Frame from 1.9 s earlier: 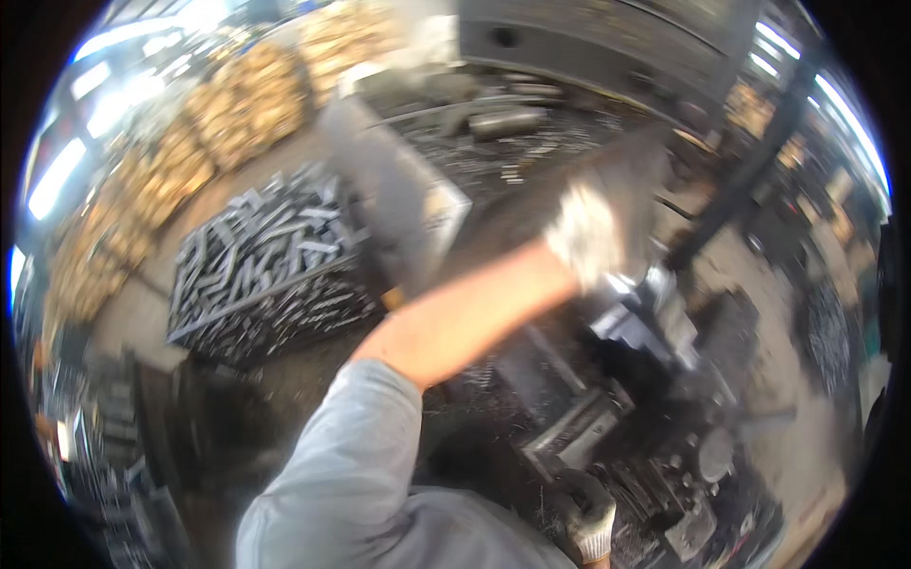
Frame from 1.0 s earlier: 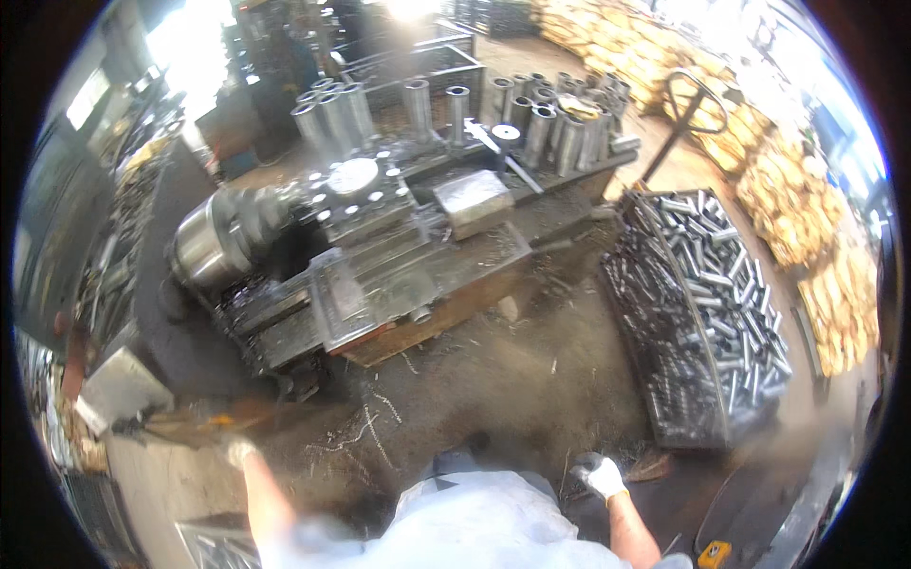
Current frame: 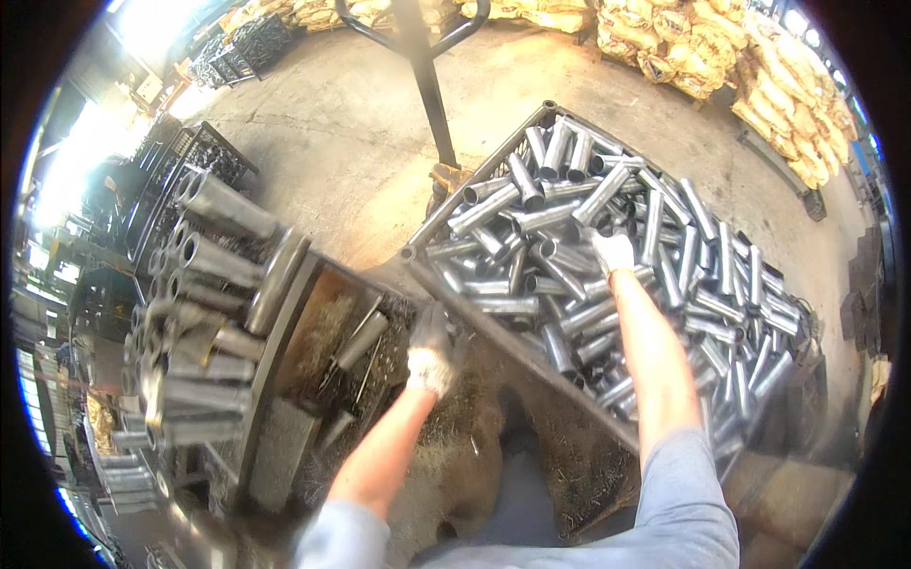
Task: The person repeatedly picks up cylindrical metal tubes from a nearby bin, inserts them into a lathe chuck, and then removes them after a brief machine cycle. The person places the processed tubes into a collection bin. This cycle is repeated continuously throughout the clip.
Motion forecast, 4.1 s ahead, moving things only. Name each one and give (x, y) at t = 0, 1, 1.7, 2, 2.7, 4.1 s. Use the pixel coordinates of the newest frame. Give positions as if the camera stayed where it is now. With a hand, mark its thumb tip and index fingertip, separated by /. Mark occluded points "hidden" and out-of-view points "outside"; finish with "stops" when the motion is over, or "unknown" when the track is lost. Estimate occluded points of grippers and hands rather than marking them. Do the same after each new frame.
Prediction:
steel tube: hidden (566, 343) outside outside outside outside
steel tube: hidden hidden (166, 559) (166, 559) (166, 559) outside
left hand: (462, 340)/(441, 304) outside outside outside outside outside
right hand: (584, 230)/(606, 237) (560, 346)/(556, 321) outside outside (147, 529)/(149, 524) outside

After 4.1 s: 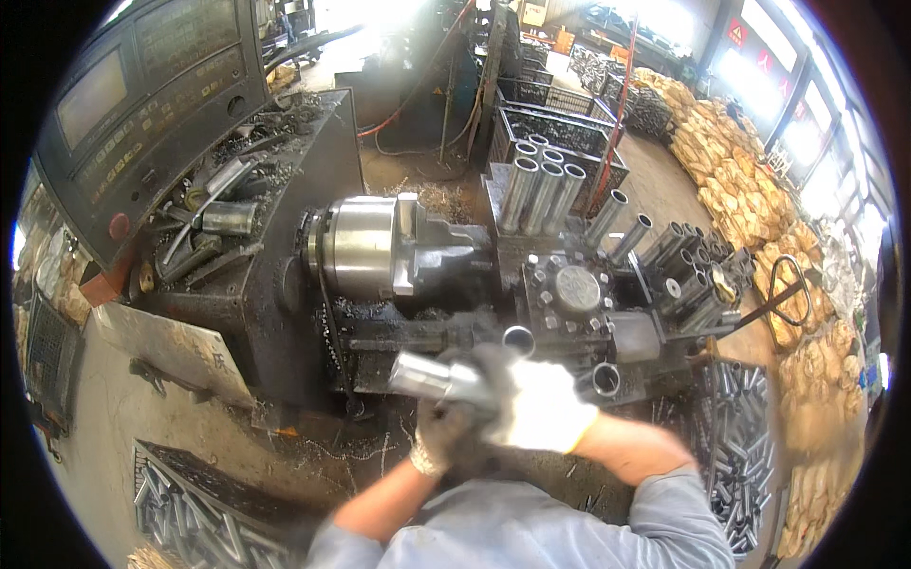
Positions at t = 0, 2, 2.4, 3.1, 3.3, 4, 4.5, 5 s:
steel tube: (598, 381) (598, 381) (598, 381) (598, 381) (598, 381) (598, 381) (598, 381) (516, 461)
steel tube: (444, 381) (442, 379) (476, 250) (456, 249) (456, 253) (469, 250) (469, 250) hidden
split steel sleeve: (473, 385) (440, 374) hidden hidden hidden hidden hidden hidden
left hand: (465, 387)/(448, 350) (380, 375)/(416, 341) (380, 421)/(381, 410) (256, 461)/(277, 460) (256, 450)/(274, 457) (182, 234)/(157, 199) (391, 440)/(387, 426) (445, 564)/(429, 558)
right hand: (488, 411)/(490, 347) (421, 408)/(430, 369) (524, 254)/(514, 235) (480, 275)/(475, 253) (480, 276)/(470, 247) (656, 331)/(655, 311) (615, 408)/(617, 384) (504, 451)/(504, 446)

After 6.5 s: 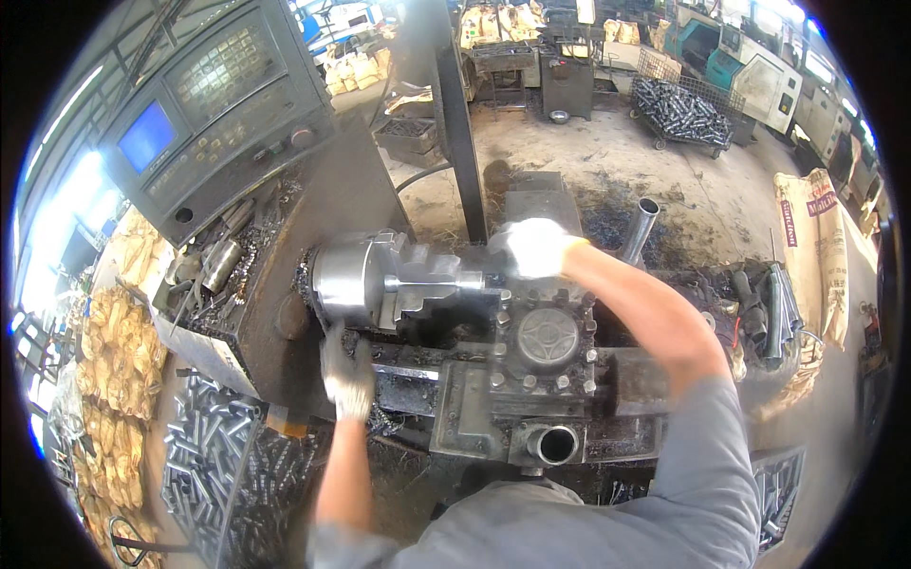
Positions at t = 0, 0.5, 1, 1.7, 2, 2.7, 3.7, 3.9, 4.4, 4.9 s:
steel tube: (545, 445) (545, 445) (545, 445) (545, 445) (545, 445) (545, 445) (395, 401) (375, 341) (472, 283) (449, 279)
steel tube: (458, 283) (458, 283) (459, 288) (434, 395) (473, 417) hidden hidden hidden hidden hidden
split steel sleeve: hidden hidden hidden (454, 401) (458, 438) (433, 443) (414, 393) (408, 355) hidden hidden
left hand: (359, 349)/(342, 334) (374, 266)/(361, 237) (381, 269)/(365, 240) (465, 409)/(465, 375) (455, 418)/(472, 414) (423, 406)/(449, 416) (367, 365)/(405, 356) (339, 366)/(368, 329) (320, 452)/(327, 447) (291, 441)/(297, 443)
right hand: (509, 272)/(505, 256) (549, 205)/(554, 199) (497, 296)/(499, 287) (451, 441)/(484, 391) (476, 468)/(480, 462) (673, 491)/(697, 476) (405, 418)/(436, 387) (403, 391)/(417, 325) (504, 306)/(501, 279) (482, 294)/(471, 259)

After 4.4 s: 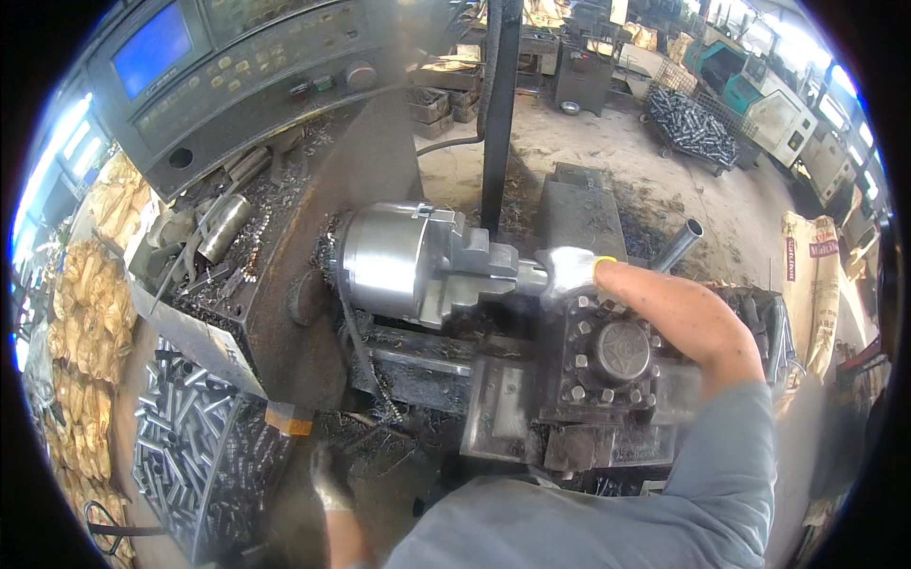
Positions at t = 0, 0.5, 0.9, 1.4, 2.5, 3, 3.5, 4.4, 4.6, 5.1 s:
steel tube: (524, 277) (496, 269) (509, 276) (509, 276) hidden hidden hidden hidden hidden hidden
left hand: (319, 446)/(326, 440) (286, 433)/(293, 435) (283, 429)/(296, 438) (284, 411)/(261, 398) outside outside outside outside outside outside
right hand: (549, 305)/(543, 274) (527, 289)/(514, 249) (602, 304)/(601, 260) (559, 466)/(564, 443) (372, 568)/(360, 560) outside unknown

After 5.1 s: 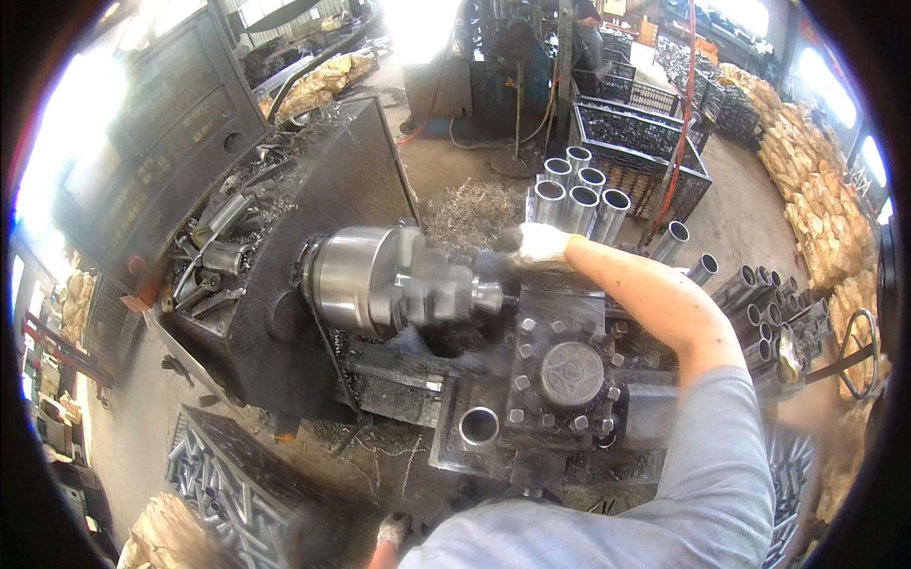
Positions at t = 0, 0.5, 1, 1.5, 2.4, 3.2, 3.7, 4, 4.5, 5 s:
steel tube: (478, 428) (478, 428) (478, 428) (478, 428) (426, 403) (401, 441) (497, 292) (472, 290) (468, 291) (479, 287)
steel tube: (481, 297) (472, 298) (465, 363) (451, 458) (539, 476) stops
split steel sleeve: hidden hidden (517, 354) (451, 468) (455, 455) (434, 463) hidden hidden hidden hidden
left hand: (410, 516)/(408, 518) (405, 507)/(403, 504) (393, 465)/(393, 433) (431, 446)/(447, 437) (402, 384)/(416, 369) (426, 392)/(459, 372) (373, 434)/(377, 429) (292, 447)/(308, 450) (271, 438)/(282, 443) (192, 299)/(176, 284)
right hand: (498, 271)/(498, 253) (496, 315)/(511, 304) (529, 390)/(537, 334) (465, 502)/(479, 474) (474, 495)/(481, 480) (418, 492)/(437, 426) (529, 312)/(528, 283) (508, 322)/(512, 288) (496, 312)/(501, 270) (668, 403)/(677, 380)

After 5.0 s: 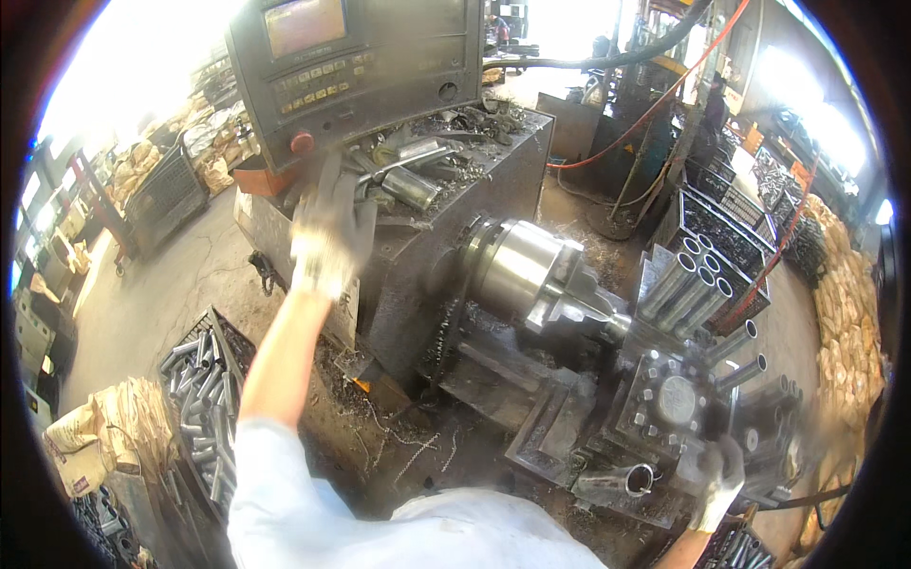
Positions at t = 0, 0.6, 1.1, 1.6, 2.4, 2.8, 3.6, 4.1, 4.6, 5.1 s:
steel tube: (615, 482) (615, 482) (538, 525) outside hidden hidden hidden hidden hidden hidden
left hand: (357, 208)/(348, 185) (444, 446)/(447, 439) outside outside unknown
right hand: (715, 451)/(723, 437) (632, 513)/(649, 489) (526, 509)/(537, 483) outside unknown

